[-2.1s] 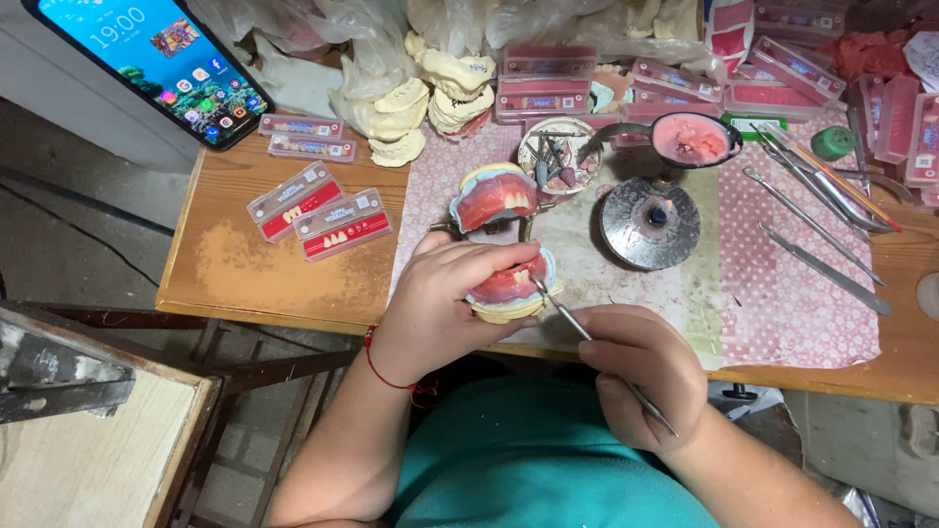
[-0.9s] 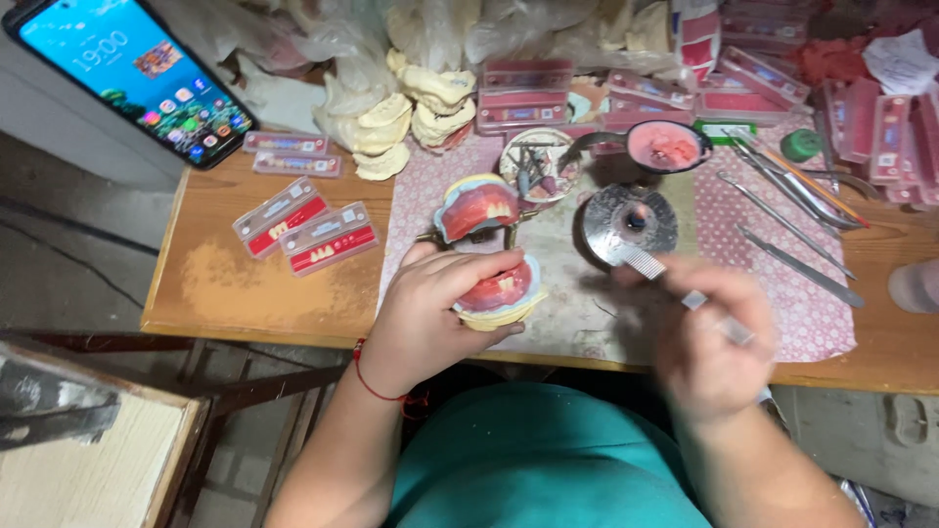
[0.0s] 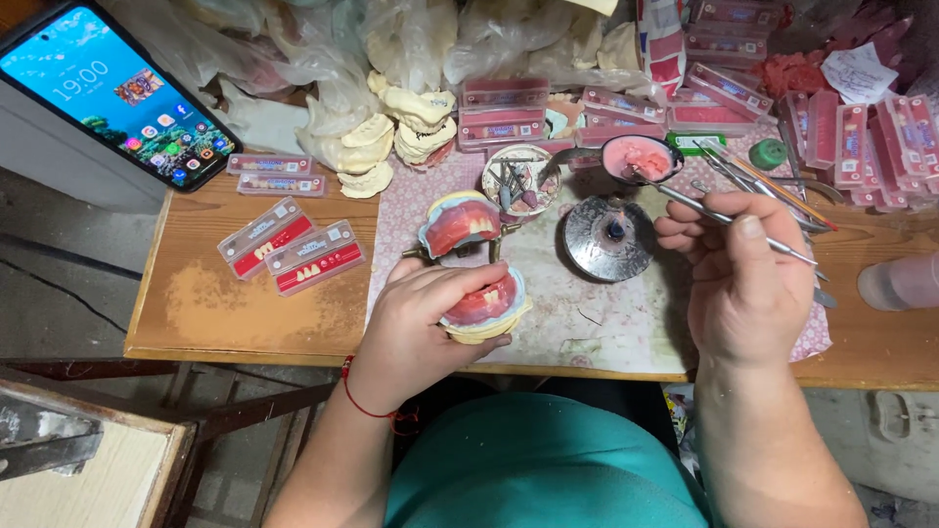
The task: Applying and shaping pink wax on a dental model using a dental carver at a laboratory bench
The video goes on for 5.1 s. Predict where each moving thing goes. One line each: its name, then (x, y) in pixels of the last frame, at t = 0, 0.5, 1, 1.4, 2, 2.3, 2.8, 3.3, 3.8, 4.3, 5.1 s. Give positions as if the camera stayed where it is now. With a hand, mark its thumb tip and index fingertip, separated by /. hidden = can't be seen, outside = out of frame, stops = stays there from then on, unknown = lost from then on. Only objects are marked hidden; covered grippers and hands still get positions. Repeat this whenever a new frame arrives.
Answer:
dental model with pink wax on a hinged articulator: (472, 267) (474, 268) (464, 270) (465, 270) (461, 273) (430, 300) (430, 300) (430, 300) (430, 300) (430, 300) (459, 272)
metal dental carver: (723, 219) (719, 241) (581, 359) (578, 362) (723, 263) (701, 261) (705, 268) (714, 282) stops
left hand: (509, 340)/(502, 272) (509, 341)/(503, 273) (513, 336)/(505, 273) (512, 339)/(503, 272) (500, 348)/(477, 267) (296, 292)/(296, 295) (379, 267)/(357, 273) (468, 378)/(474, 366) (511, 440)/(519, 421) (482, 348)/(485, 325) (436, 314)/(424, 284)
right hand: (741, 218)/(716, 204) (742, 232)/(716, 230) (592, 378)/(567, 354) (589, 383)/(565, 357) (726, 335)/(733, 241) (713, 269)/(709, 258) (726, 269)/(719, 275) (547, 386)/(516, 356) (548, 374)/(533, 382) (506, 325)/(510, 322) (500, 294)/(497, 286)

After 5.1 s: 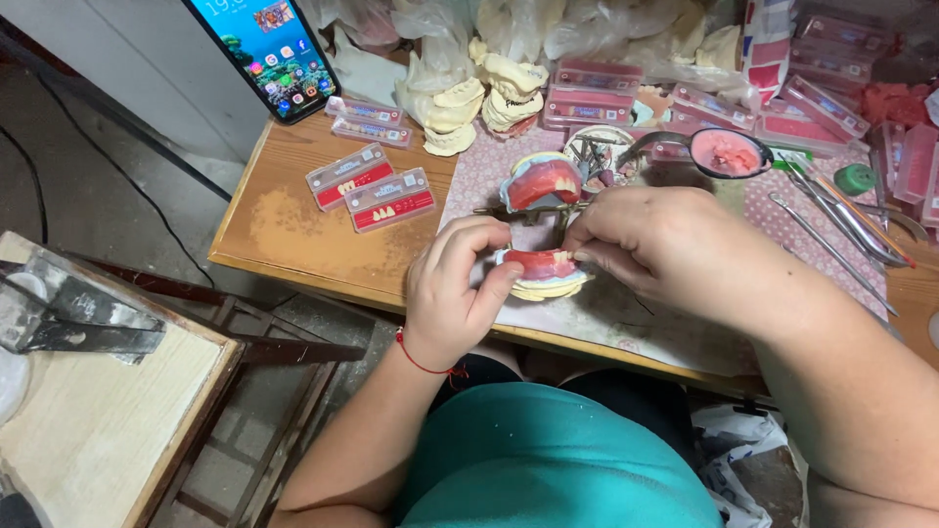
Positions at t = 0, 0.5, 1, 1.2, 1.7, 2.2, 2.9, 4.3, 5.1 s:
left hand: (513, 263)/(503, 237) (549, 321)/(532, 235) (561, 309)/(544, 238) (558, 302)/(545, 238) stops

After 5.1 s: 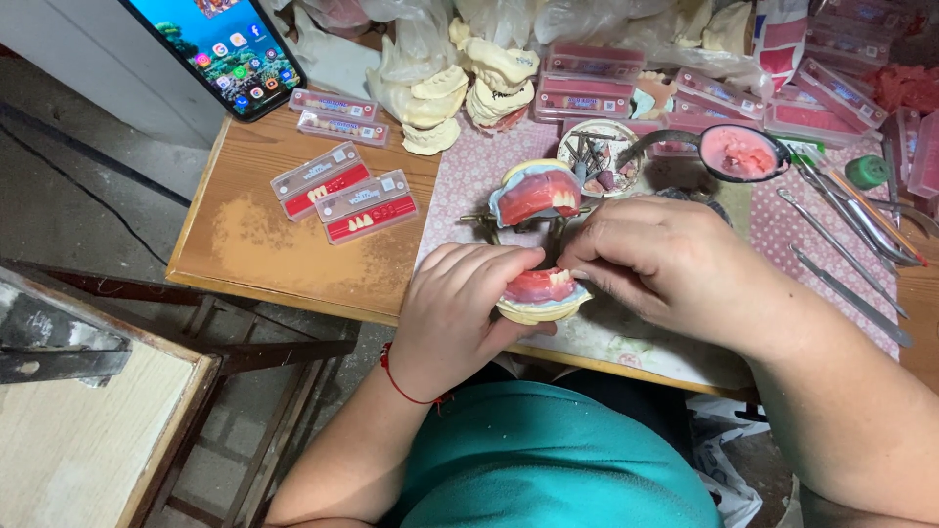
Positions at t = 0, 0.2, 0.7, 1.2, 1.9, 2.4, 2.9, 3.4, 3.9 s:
dental model with pink wax on a hinged articulator: (538, 242) (534, 244) (534, 244) (534, 244) (533, 239) (540, 263) (539, 273) stops
left hand: (550, 322)/(537, 257) (545, 348)/(520, 243) (586, 414)/(559, 404) (527, 453)/(499, 460) (507, 168)/(545, 136) (540, 241)/(574, 204) (552, 379)/(576, 218) (567, 324)/(572, 229) (569, 331)/(570, 228)
right hand: (570, 274)/(566, 267) (588, 255)/(558, 238) unknown

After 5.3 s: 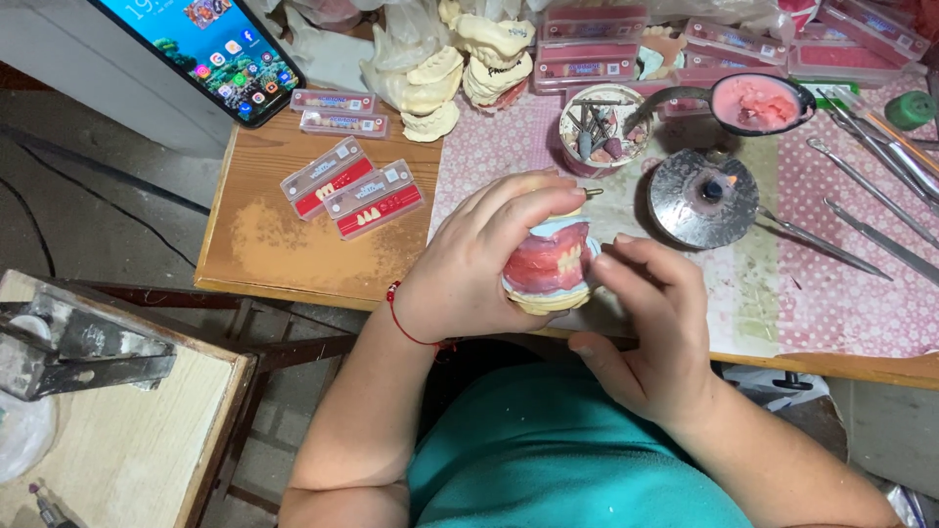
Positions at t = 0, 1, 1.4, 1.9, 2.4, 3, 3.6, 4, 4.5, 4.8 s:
dental model with pink wax on a hinged articulator: (549, 257) (548, 256) (551, 253) (586, 272) (585, 279) (590, 286) (582, 278) (586, 260) stops
metal dental carver: (826, 245) (818, 247) (839, 284) (844, 223) (823, 225) (832, 227) (849, 227) (851, 231) (846, 234) (849, 263)
left hand: (567, 292)/(576, 202) (539, 339)/(568, 186) (551, 343)/(551, 189) (606, 375)/(554, 195) (595, 388)/(559, 203) (598, 395)/(559, 211) (591, 375)/(558, 210) (600, 349)/(555, 197) (602, 341)/(556, 202) (608, 339)/(561, 206)
right hand: (580, 339)/(603, 264) (842, 253)/(835, 261) (818, 251)/(859, 235) (857, 208)/(814, 203) (858, 214)/(806, 204) (869, 218)/(811, 206) (884, 216)/(822, 209) (873, 217)/(818, 209) (870, 221)/(817, 212) (857, 256)/(808, 238)

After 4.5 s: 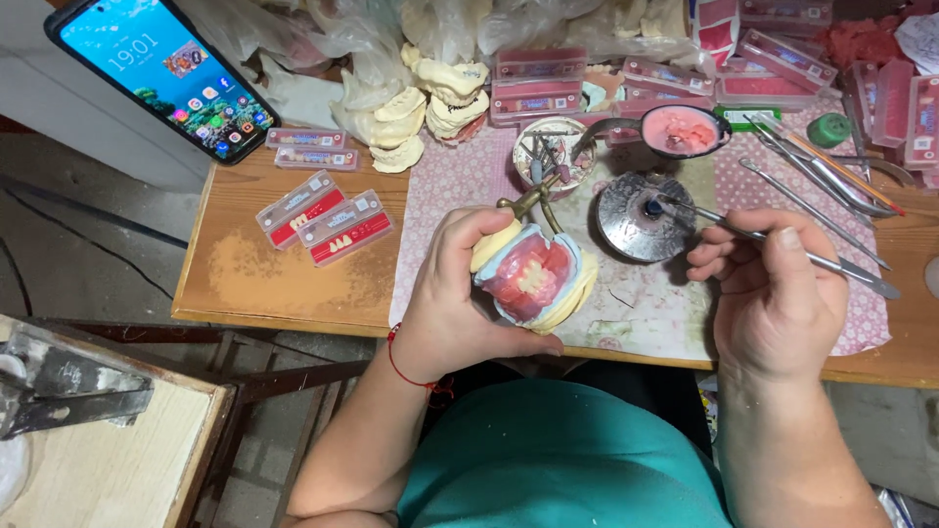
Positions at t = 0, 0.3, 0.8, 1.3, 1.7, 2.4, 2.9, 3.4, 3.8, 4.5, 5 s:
metal dental carver: (763, 241) (766, 266) (653, 326) (658, 335) (657, 331) (654, 339) (652, 348) (676, 340) (707, 286) (615, 282) (611, 283)
left hand: (555, 348)/(503, 221) (560, 346)/(506, 224) (564, 342)/(508, 227) (564, 343)/(507, 229) (564, 345)/(505, 231) (564, 342)/(506, 230) (564, 341)/(504, 229) (563, 341)/(509, 221) (535, 358)/(532, 215) (516, 273)/(535, 214) (504, 243)/(529, 204)
right hand: (779, 228)/(738, 222) (768, 258)/(732, 245) (679, 344)/(642, 323) (675, 350)/(643, 327) (674, 349)/(643, 321) (673, 358)/(641, 323) (669, 365)/(641, 328) (696, 362)/(666, 321) (706, 308)/(681, 270) (548, 334)/(609, 310) (547, 333)/(605, 309)

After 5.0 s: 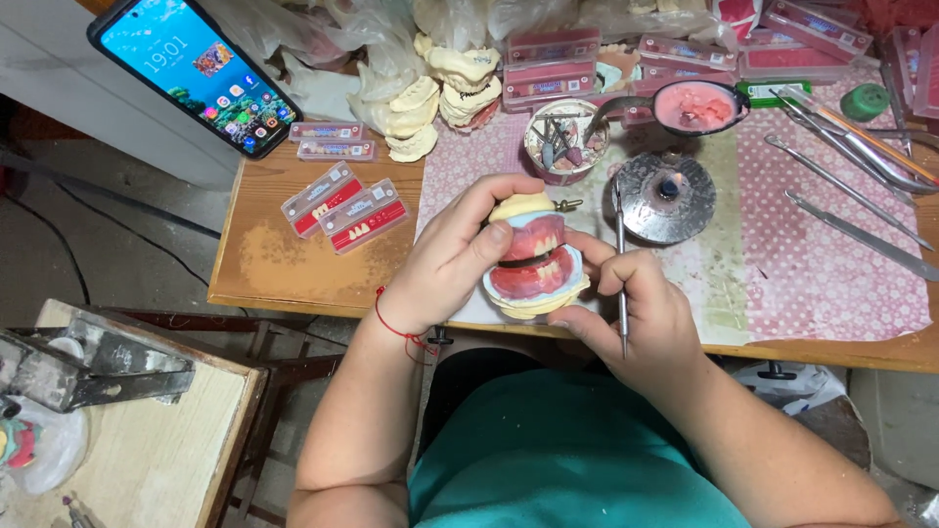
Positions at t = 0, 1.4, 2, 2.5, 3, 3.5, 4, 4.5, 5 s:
dental model with pink wax on a hinged articulator: (534, 257) (521, 236) (495, 212) (483, 215) (495, 210) (488, 211) stops
metal dental carver: (621, 268) (618, 269) (581, 256) (608, 273) (608, 251) (586, 256) (583, 303) (561, 268) (546, 242)
left hand: (504, 227)/(534, 189) (516, 209)/(501, 151) (480, 182)/(457, 121) (481, 223)/(416, 156) (529, 320)/(502, 283) (511, 307)/(496, 289) (507, 298)/(497, 289) (512, 302)/(497, 289) (512, 306)/(497, 288)
right hand: (555, 319)/(615, 294) (555, 320)/(610, 292) (531, 300)/(567, 282) (577, 291)/(578, 275) (568, 266)/(558, 264) (549, 275)/(549, 276) (539, 330)/(529, 306) (521, 297)/(525, 296) (514, 275)/(523, 280)

